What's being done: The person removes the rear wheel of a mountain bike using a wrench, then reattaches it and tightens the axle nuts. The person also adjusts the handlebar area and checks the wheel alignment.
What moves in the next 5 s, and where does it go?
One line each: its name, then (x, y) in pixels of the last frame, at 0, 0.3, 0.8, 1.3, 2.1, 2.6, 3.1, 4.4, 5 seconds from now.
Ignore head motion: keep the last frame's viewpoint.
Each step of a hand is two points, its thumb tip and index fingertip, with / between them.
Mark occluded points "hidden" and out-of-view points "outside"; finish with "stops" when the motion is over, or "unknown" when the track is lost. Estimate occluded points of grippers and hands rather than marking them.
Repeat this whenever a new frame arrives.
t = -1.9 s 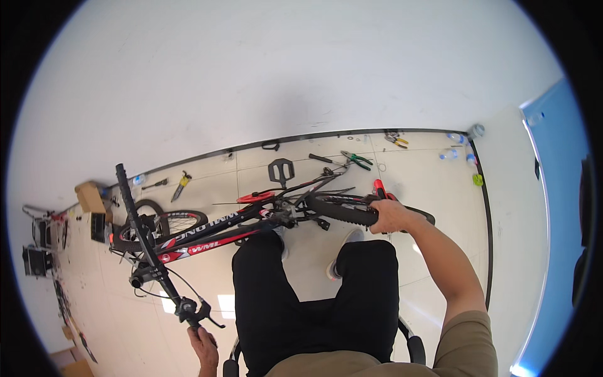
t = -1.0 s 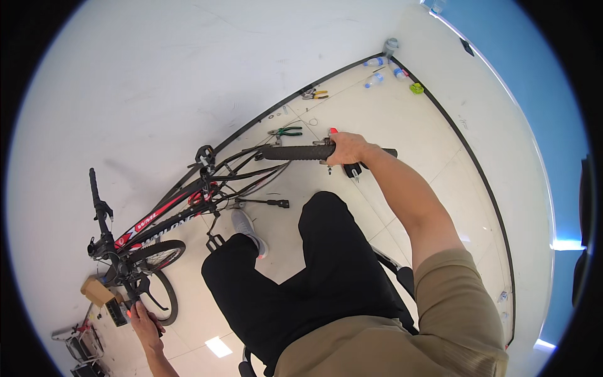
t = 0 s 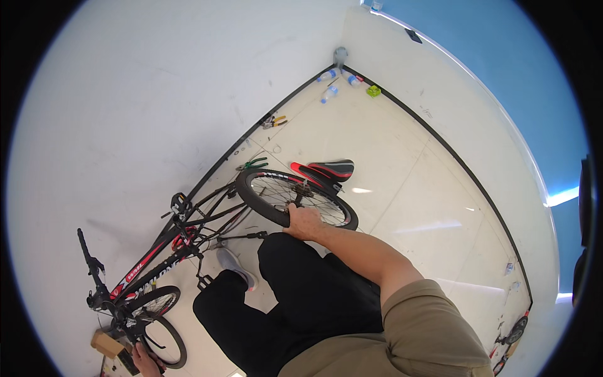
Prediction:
black and red mountain bike: (154, 264) (153, 259) (154, 266) (159, 260) (142, 276) (137, 281) (144, 273) (140, 276) (141, 278)
rear bicycle wheel with sprockets: (299, 196) (303, 194) (320, 181) (336, 180) stops
adjustable wrench: (298, 200) (293, 212) (342, 215) (374, 228) (288, 174) (278, 267) (270, 271) (252, 279) (255, 279)
left hand: (135, 343)/(140, 342) (136, 344)/(142, 344) (138, 355)/(145, 358) (140, 354)/(145, 356) (155, 333)/(155, 333) (137, 322)/(142, 323) (130, 325)/(139, 329) (152, 332)/(148, 331) (153, 325)/(146, 324)
right hand: (286, 230)/(294, 213) (290, 229)/(298, 215) (332, 216)/(333, 211) (369, 228)/(370, 226) (281, 192)/(283, 192) (264, 270)/(266, 270) (264, 273)/(265, 275) (253, 287)/(248, 284) (253, 281)/(252, 280)

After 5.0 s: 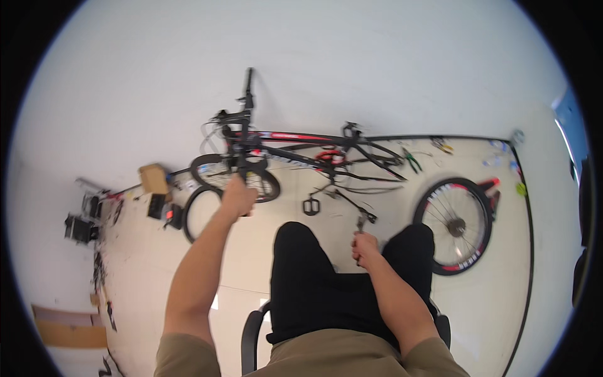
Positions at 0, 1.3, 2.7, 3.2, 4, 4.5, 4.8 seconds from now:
adjustable wrench: (360, 236) (369, 238) (367, 241) (366, 234) (370, 228) stops
left hand: (256, 190)/(248, 185) (268, 187)/(260, 181) (251, 192)/(243, 186) (260, 190)/(252, 184) (255, 195)/(248, 186) stops
right hand: (357, 236)/(356, 235) (364, 238)/(363, 236) (364, 245)/(363, 247) (362, 242)/(361, 243) (369, 237)/(369, 239) stops

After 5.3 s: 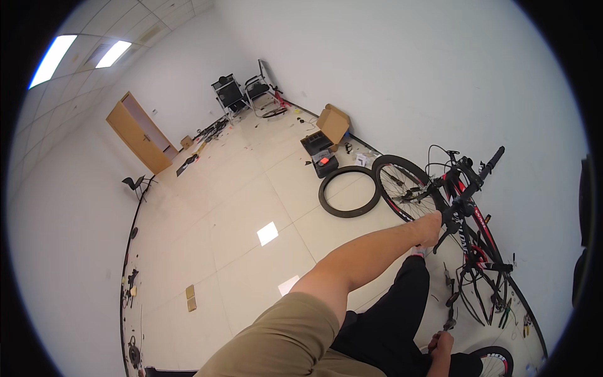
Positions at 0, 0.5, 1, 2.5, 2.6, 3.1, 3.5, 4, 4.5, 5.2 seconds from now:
black and red mountain bike: (469, 219) (472, 222) (481, 233) (477, 227) stops
left hand: (426, 241)/(431, 224) (425, 227)/(426, 218) (431, 229)/(433, 222) (432, 230)/(433, 225) (431, 232)/(431, 223) (428, 233)/(427, 221) (431, 234)/(430, 222) (430, 233)/(427, 222) stops
right hand: (440, 332)/(439, 335) (436, 330)/(433, 331) (433, 330)/(431, 328) (436, 327)/(432, 326) (439, 325)/(436, 325) (437, 328)/(435, 326) (435, 332)/(434, 329) (432, 330)/(430, 329) (430, 328)/(428, 325) (430, 327)/(427, 324)

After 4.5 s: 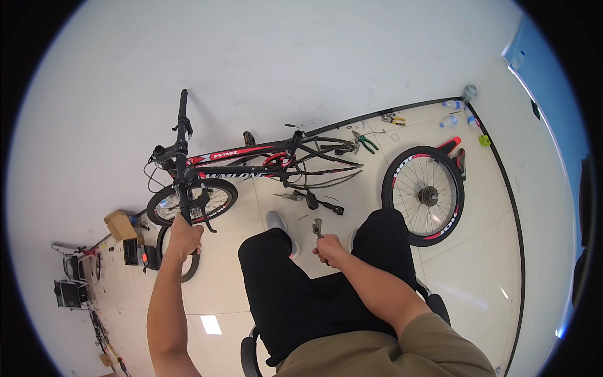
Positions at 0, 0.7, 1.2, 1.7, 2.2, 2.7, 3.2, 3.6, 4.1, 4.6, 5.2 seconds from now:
black and red mountain bike: (226, 165) (226, 164) (228, 167) (228, 166) (219, 167) (204, 174) (197, 174) (193, 175) (230, 181) (241, 178) (256, 175)
adjustable wrench: (318, 235) (319, 234) (321, 232) (322, 231) (334, 218) (242, 201) (229, 212) (230, 217) (244, 246) (256, 251) (325, 192)
left hand: (200, 228)/(193, 221) (199, 229)/(192, 222) (200, 228)/(193, 221) (201, 229)/(193, 222) (206, 229)/(195, 221) (221, 195)/(219, 200) (206, 193)/(224, 200) (190, 224)/(197, 225) (172, 214)/(181, 213) (179, 210)/(189, 207) (203, 203)/(210, 205)
right hand: (321, 244)/(317, 245) (320, 244)/(316, 246) (322, 240)/(318, 242) (323, 237)/(319, 240) (323, 214)/(322, 223) (234, 212)/(233, 207) (212, 215)/(213, 211) (214, 214)/(217, 215) (228, 249)/(230, 244) (235, 258)/(236, 253) (307, 203)/(309, 198)

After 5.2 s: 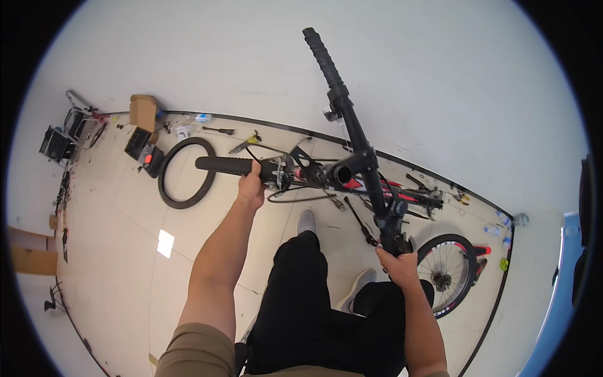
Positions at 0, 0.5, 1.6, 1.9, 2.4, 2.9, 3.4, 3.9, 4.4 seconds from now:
black and red mountain bike: (339, 179) (335, 189) (339, 171) (334, 167) (327, 169) (327, 173) (327, 176) (335, 172) (346, 170)
adjustable wrench: (399, 253) (386, 261) (345, 274) (363, 253) (374, 239) (381, 262) (394, 264) (366, 267) (362, 271)
left hand: (256, 160)/(259, 164) (254, 158)/(259, 164) (279, 213)/(280, 207) (336, 288)/(329, 265) (348, 292)/(339, 265) (351, 291)/(344, 265) (351, 290)/(339, 259) (331, 279)/(322, 255) (257, 276)/(252, 265)
right hand: (378, 250)/(380, 246) (363, 260)/(367, 255) (321, 257)/(322, 262) (336, 235)/(339, 243) (348, 226)/(345, 230) (369, 246)/(363, 250) (377, 248)/(379, 245) (355, 249)/(350, 244) (348, 255)/(343, 251)

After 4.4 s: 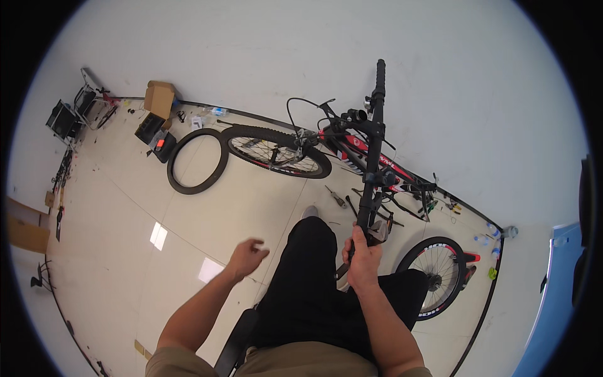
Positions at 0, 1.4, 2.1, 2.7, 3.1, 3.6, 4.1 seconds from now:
black and red mountain bike: (358, 156) (381, 162) (369, 157) (363, 155) (356, 172) (366, 174) (366, 168)
adjustable wrench: (367, 243) (372, 235) (384, 236) (380, 240) (372, 271) (415, 272) (417, 241)
black chair with armrests: (237, 339) (254, 328) (256, 354) (324, 345) stops
left hand: (265, 252)/(260, 243) (244, 337)/(238, 318) (241, 359)/(232, 348) (227, 238)/(215, 213) (261, 161)/(266, 145) (261, 194)/(259, 187) (286, 195)/(273, 183)
right hand: (356, 227)/(351, 226) (358, 224)/(353, 226) (371, 218)/(369, 218) (369, 224)/(367, 227) (360, 259)/(358, 258) (405, 255)/(398, 254) (435, 206)/(428, 210)

